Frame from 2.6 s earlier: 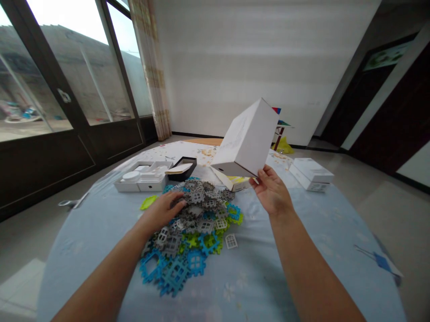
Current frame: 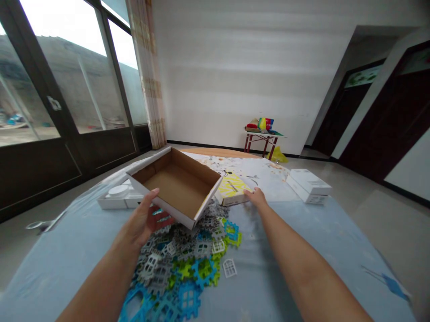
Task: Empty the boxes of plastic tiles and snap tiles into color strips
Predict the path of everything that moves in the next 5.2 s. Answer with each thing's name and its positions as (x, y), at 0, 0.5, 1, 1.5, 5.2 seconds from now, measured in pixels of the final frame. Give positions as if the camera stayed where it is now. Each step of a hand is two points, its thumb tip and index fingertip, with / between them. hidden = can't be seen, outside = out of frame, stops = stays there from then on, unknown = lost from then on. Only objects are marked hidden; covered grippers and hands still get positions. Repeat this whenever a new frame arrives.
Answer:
white shoebox base with brown interior: (176, 185) (190, 192) (186, 215) (186, 213) (202, 182)
yellow cartoon shoebox lid: (233, 187) (251, 158) (199, 182) (198, 183) (210, 166)
white phone box half with printed label: (310, 182) (310, 182) (310, 182) (310, 182) (286, 178)
white vivo phone box half: (306, 193) (306, 193) (306, 193) (306, 193) (275, 193)
left hand: (161, 192)/(164, 193) (173, 195)/(175, 199) (180, 198)/(184, 200) (178, 197)/(184, 199) (192, 230)/(200, 220)
right hand: (245, 191)/(252, 187) (279, 172)/(280, 168) (243, 182)/(239, 178) (242, 184)/(241, 180) (283, 199)/(307, 189)

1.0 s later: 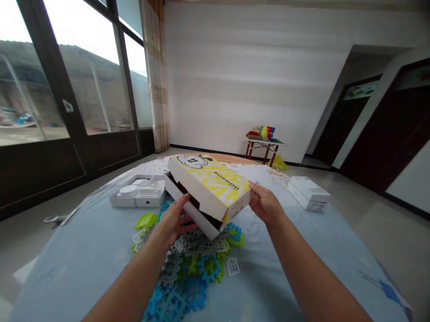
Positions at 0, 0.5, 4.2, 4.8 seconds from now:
white shoebox base with brown interior: (195, 213) (194, 212) (207, 185) (207, 185)
yellow cartoon shoebox lid: (210, 182) (208, 183) (216, 169) (216, 169)
white phone box half with printed label: (310, 189) (310, 189) (288, 183) (244, 203)
white vivo phone box half: (306, 200) (306, 200) (276, 199) (234, 222)
left hand: (190, 197)/(192, 199) (188, 196)/(192, 199) (201, 227)/(208, 217) (212, 217)/(202, 182)
right hand: (248, 185)/(244, 181) (247, 186)/(245, 183) (284, 204)/(307, 195) (258, 229)/(259, 195)

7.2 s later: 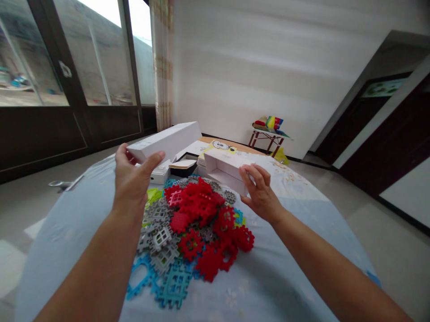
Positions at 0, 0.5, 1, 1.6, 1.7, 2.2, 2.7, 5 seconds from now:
white phone box half with printed label: (165, 142) (195, 159) (222, 180) (218, 167) (215, 166) (194, 164) (187, 168) (148, 143)
white vivo phone box half: (228, 172) (234, 178) (247, 184) (217, 184) (214, 183) (195, 187) (188, 189) (150, 155)
left hand: (163, 154)/(128, 143) (185, 168)/(168, 144) (200, 188)/(196, 157) (176, 162)/(175, 146) (173, 160)/(174, 146) (148, 157)/(162, 148) (146, 168)/(152, 151) (131, 158)/(111, 151)
right hand: (243, 193)/(243, 171) (245, 197)/(266, 168) (246, 205)/(261, 172) (240, 184)/(252, 155) (238, 184)/(249, 154) (214, 178)/(221, 149) unknown

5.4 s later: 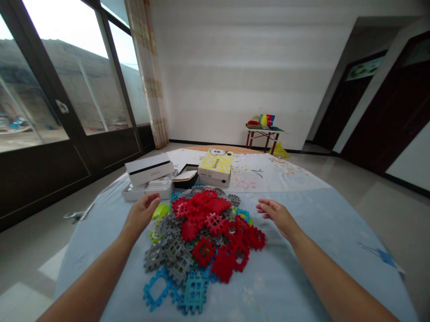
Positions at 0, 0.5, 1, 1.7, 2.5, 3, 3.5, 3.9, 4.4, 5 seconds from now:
left hand: (160, 199)/(158, 195) (175, 209)/(171, 205) (223, 211)/(217, 195) (226, 226)/(219, 211) (144, 215)/(147, 216) unknown
right hand: (261, 206)/(258, 203) (267, 214)/(263, 212) (266, 216)/(260, 213) (264, 217)/(259, 215) (264, 217)/(259, 215) (262, 220)/(258, 217) (263, 220)/(258, 218) (263, 220)/(258, 217) (260, 223)/(256, 220) (256, 227)/(252, 223)

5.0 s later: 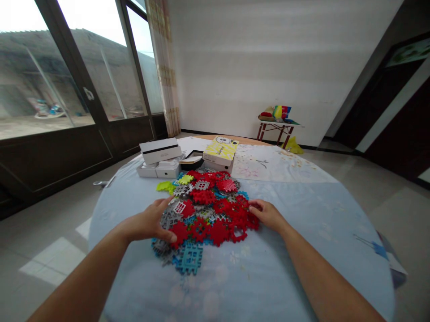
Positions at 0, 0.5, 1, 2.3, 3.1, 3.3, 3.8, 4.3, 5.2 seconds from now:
left hand: (172, 239)/(173, 197) (181, 228)/(185, 198) (216, 184)/(210, 163) (153, 183)/(156, 184) (195, 198)/(199, 202) (257, 241)/(257, 250) (261, 261)/(257, 263) (266, 266)/(261, 263) (266, 260)/(262, 258)
right hand: (250, 209)/(247, 205) (250, 208)/(247, 205) (250, 209)/(247, 205) (266, 202)/(264, 201) (275, 202)/(271, 200) (272, 202)/(267, 201) (269, 201)/(263, 200) (263, 208)/(257, 206) (263, 208)/(259, 212)

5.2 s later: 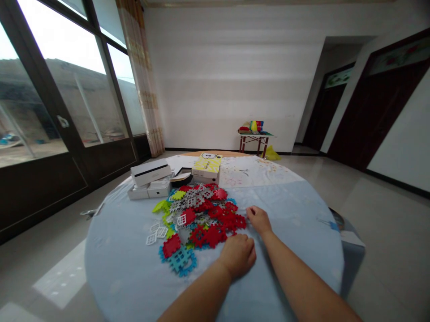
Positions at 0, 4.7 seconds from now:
left hand: (254, 251)/(251, 251) (263, 279)/(258, 269)

